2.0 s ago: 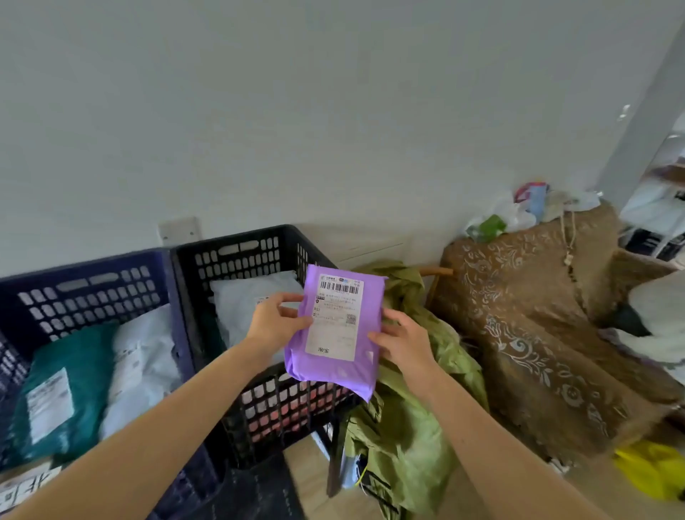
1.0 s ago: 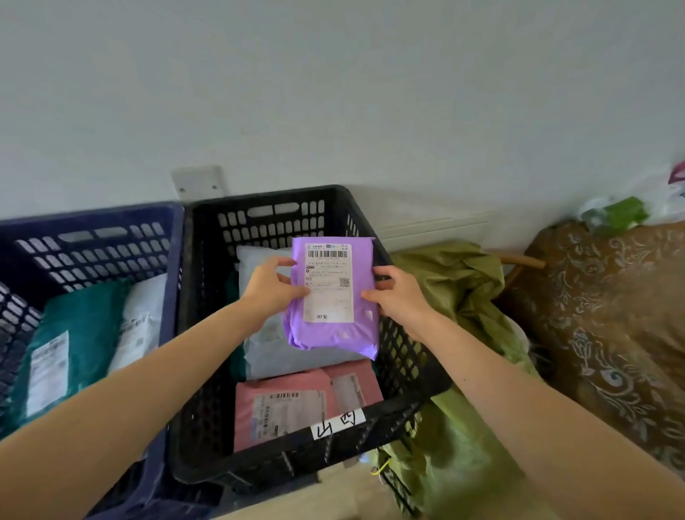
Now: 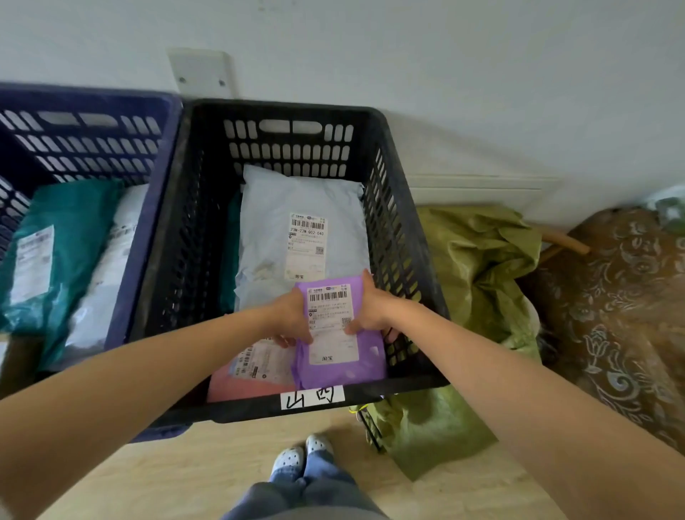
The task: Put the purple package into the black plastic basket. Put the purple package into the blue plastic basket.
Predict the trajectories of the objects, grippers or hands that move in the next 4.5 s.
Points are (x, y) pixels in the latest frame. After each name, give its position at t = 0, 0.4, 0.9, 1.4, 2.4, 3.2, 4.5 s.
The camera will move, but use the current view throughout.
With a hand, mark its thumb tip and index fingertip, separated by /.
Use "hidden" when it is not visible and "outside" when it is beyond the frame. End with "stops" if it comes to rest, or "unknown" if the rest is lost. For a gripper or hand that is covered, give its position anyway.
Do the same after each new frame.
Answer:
left hand: (308, 340)/(311, 311) (313, 346)/(310, 311) (316, 345)/(319, 282) (323, 364)/(317, 292) (134, 227)/(105, 167) outside outside
right hand: (351, 330)/(369, 266) (347, 339)/(354, 280) (358, 353)/(326, 287) (358, 358)/(326, 295) (197, 202)/(186, 173) outside outside

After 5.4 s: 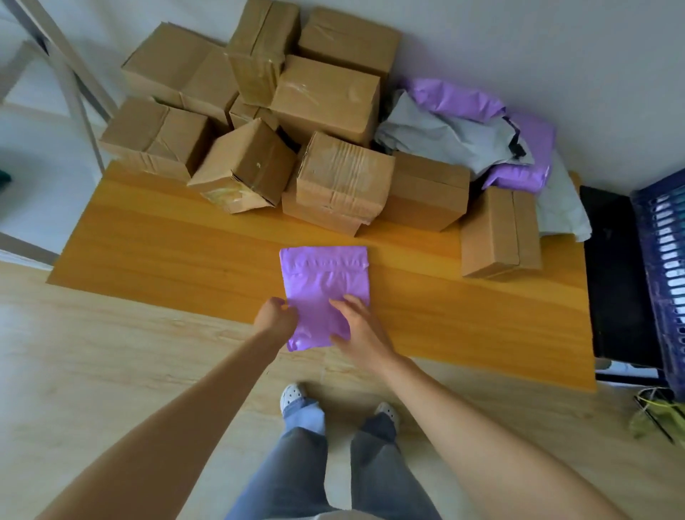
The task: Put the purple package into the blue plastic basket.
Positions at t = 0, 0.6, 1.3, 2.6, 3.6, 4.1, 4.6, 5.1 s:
flat purple mailer package: (324, 295) (348, 296) (457, 267) (483, 268) (557, 358) outside outside outside
left hand: (294, 309)/(287, 304) (342, 294)/(338, 303) (422, 312)/(416, 324) (477, 220)/(480, 195) (554, 311)/(547, 283) outside outside outside
right hand: (333, 332)/(333, 297) (353, 342)/(369, 297) (479, 303)/(486, 303) (585, 300)/(631, 249) (640, 445)/outside outside outside outside

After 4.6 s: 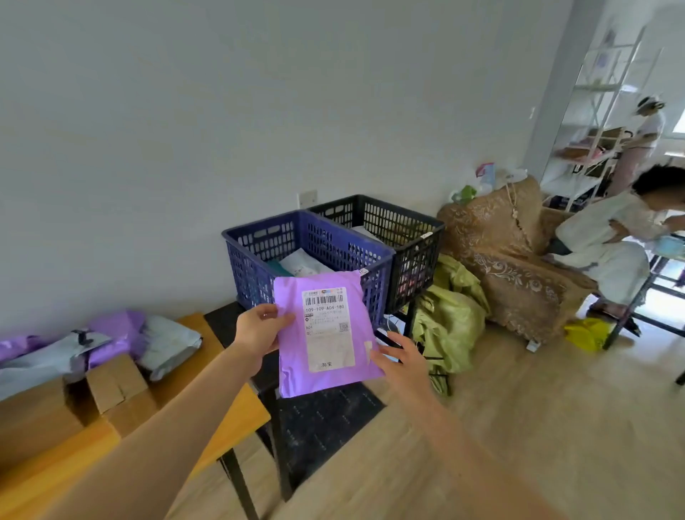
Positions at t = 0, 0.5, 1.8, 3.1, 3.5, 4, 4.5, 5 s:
flat purple mailer package: (325, 332) (358, 261) (336, 242) (344, 291) (344, 293) (344, 301) (345, 302) (348, 283)
left hand: (294, 314)/(286, 311) (327, 263)/(321, 264) (308, 257)/(301, 261) (335, 308)/(314, 298) (338, 318)/(347, 303) (334, 329)/(349, 324) (334, 326)/(348, 325) (330, 297)/(329, 293)
right hand: (368, 348)/(383, 332) (383, 289)/(398, 278) (347, 246)/(342, 240) (352, 293)/(344, 279) (361, 305)/(331, 303) (369, 311)/(332, 309) (363, 306)/(335, 311) (340, 288)/(330, 287)

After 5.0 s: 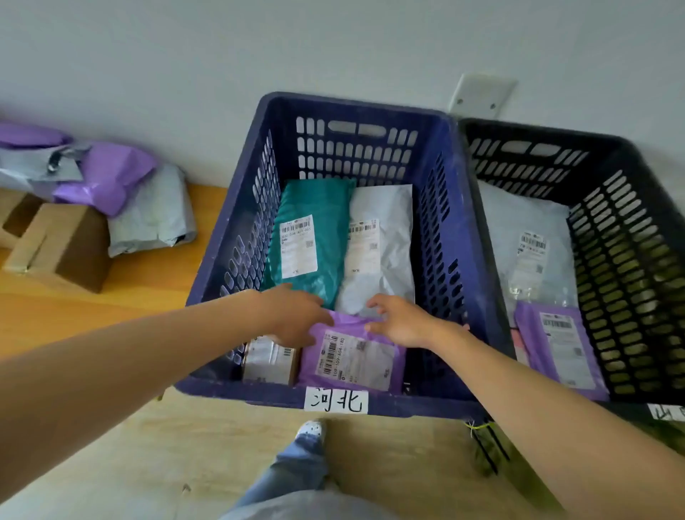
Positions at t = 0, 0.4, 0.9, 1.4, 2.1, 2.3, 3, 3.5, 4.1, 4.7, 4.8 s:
padded purple mailer package: (32, 135) (32, 135) (32, 135) (32, 135) (32, 135) (32, 135) (9, 137) outside outside outside outside
left hand: (318, 338)/(339, 320) (296, 293)/(302, 259) (78, 240)/(76, 197) outside outside outside outside outside outside outside outside
right hand: (364, 327)/(364, 302) (338, 277)/(335, 252) (200, 206)/(194, 184) outside outside outside outside outside outside outside outside

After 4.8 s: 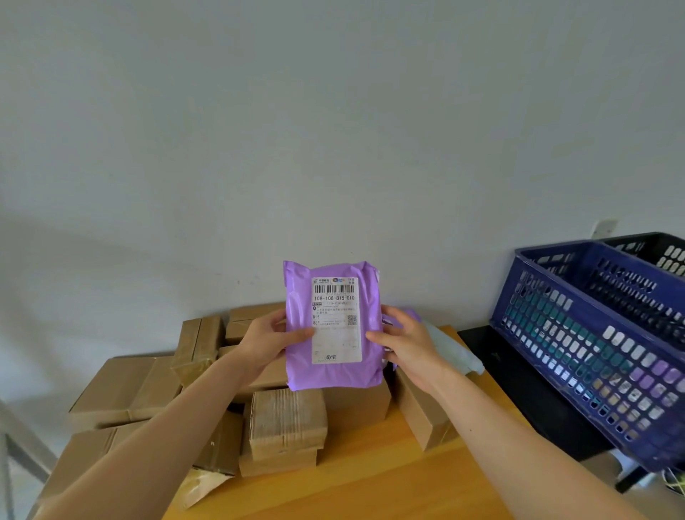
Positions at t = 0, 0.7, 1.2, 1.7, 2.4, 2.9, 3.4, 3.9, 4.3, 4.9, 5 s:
padded purple mailer package: (333, 326) (405, 354) (599, 421) outside outside outside outside outside outside (684, 336) outside
left hand: (315, 334)/(310, 315) (388, 353)/(377, 333) (582, 416)/(548, 390) outside outside outside outside outside/(659, 304) (658, 287)/(618, 289) (646, 347)/(613, 339) (654, 356)/(608, 341)
right hand: (363, 335)/(370, 309) (435, 363)/(438, 335) (640, 437)/(638, 409) outside outside outside outside outside outside (680, 330)/(666, 315) (681, 340)/(666, 321)

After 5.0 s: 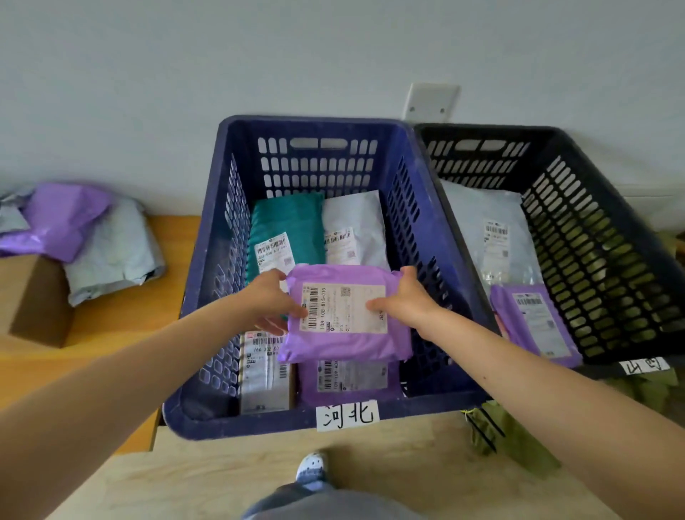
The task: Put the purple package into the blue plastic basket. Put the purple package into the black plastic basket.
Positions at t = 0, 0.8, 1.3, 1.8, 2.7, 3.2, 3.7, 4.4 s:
padded purple mailer package: (345, 313) (347, 361) (347, 362) (351, 361) (348, 374) hidden hidden hidden
left hand: (303, 316)/(289, 280) (310, 361)/(320, 304) (285, 379)/(334, 380) (277, 362)/(332, 366) (2, 352)/(3, 296) outside outside (3, 245)/(9, 234)
right hand: (371, 302)/(398, 270) (384, 349)/(381, 292) (386, 390)/(340, 337) (373, 363)/(349, 323) (187, 256)/(179, 218) (22, 268)/(27, 238) (30, 262)/(44, 244) (56, 230)/(66, 239)

